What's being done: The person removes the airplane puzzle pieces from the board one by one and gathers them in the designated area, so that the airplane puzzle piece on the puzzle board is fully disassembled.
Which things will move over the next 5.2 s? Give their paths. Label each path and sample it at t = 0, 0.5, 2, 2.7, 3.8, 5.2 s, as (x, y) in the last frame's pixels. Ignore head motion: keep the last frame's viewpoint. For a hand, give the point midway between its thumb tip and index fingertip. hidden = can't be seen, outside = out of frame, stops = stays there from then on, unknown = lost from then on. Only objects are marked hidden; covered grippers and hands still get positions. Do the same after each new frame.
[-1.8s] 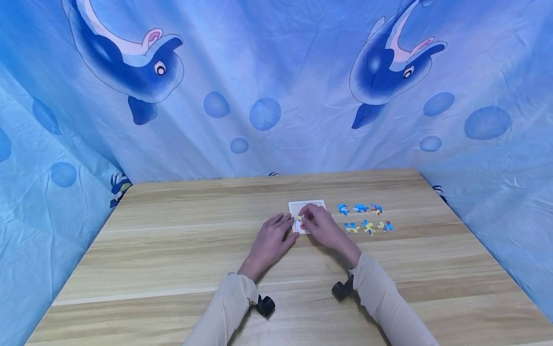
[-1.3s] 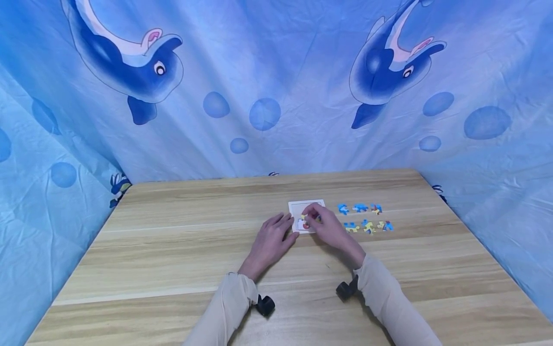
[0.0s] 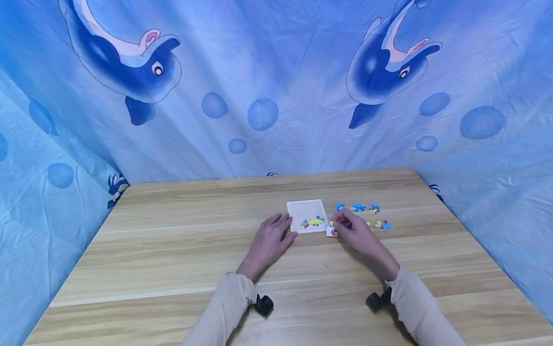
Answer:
white and red corner puzzle piece: (332, 231) (340, 234) (356, 248) stops
right hand: (330, 225) (338, 228) (354, 241) (352, 246) (352, 231) (317, 222)

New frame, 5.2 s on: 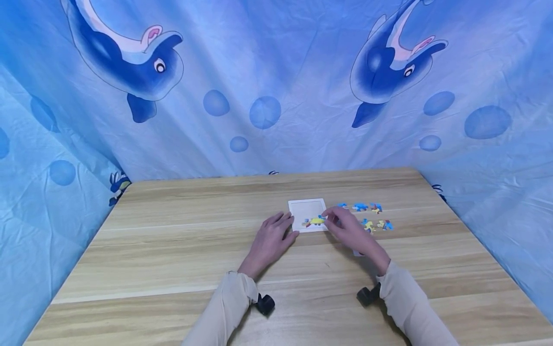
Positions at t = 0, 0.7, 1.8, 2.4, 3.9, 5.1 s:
yellow, white and red edge puzzle piece: (310, 223) (310, 223) (309, 224) (311, 222) (311, 222) (337, 226)
right hand: (319, 221) (310, 220) (304, 223) (304, 224) (309, 220) (335, 223)

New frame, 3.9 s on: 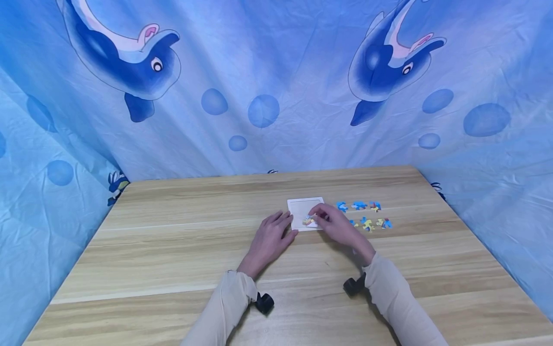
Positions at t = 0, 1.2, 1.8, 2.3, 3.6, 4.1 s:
yellow, white and red edge puzzle piece: (309, 221) (336, 224) (348, 228) (358, 231) (376, 242) (377, 244)
right hand: (308, 219) (334, 222) (347, 224) (357, 227) (375, 238) (373, 244)

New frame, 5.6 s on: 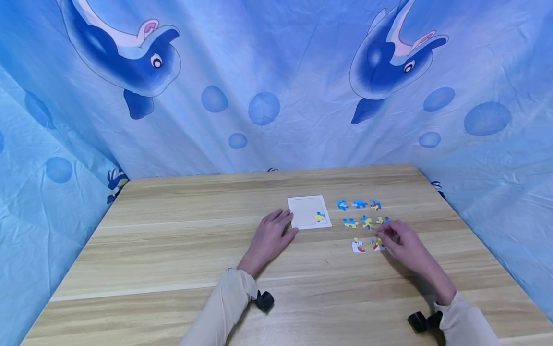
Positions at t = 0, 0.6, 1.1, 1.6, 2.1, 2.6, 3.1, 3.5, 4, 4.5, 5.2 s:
right hand: (375, 236) (360, 230) (348, 227) (337, 223) (326, 221) (319, 218) (315, 218) stops

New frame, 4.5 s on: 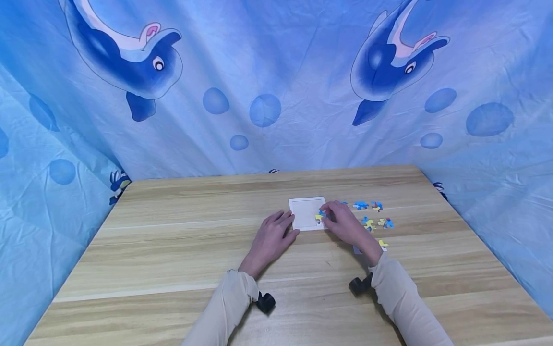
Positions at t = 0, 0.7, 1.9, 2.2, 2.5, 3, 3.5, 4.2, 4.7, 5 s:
blue, yellow and white corner puzzle piece: (321, 217) (320, 217) (329, 219) (335, 220) (340, 222) (349, 224) (357, 227) (368, 230) (378, 232) (383, 233)
right hand: (318, 216) (317, 216) (327, 217) (332, 218) (338, 218) (347, 220) (355, 223) (367, 225) (376, 227) (382, 228)

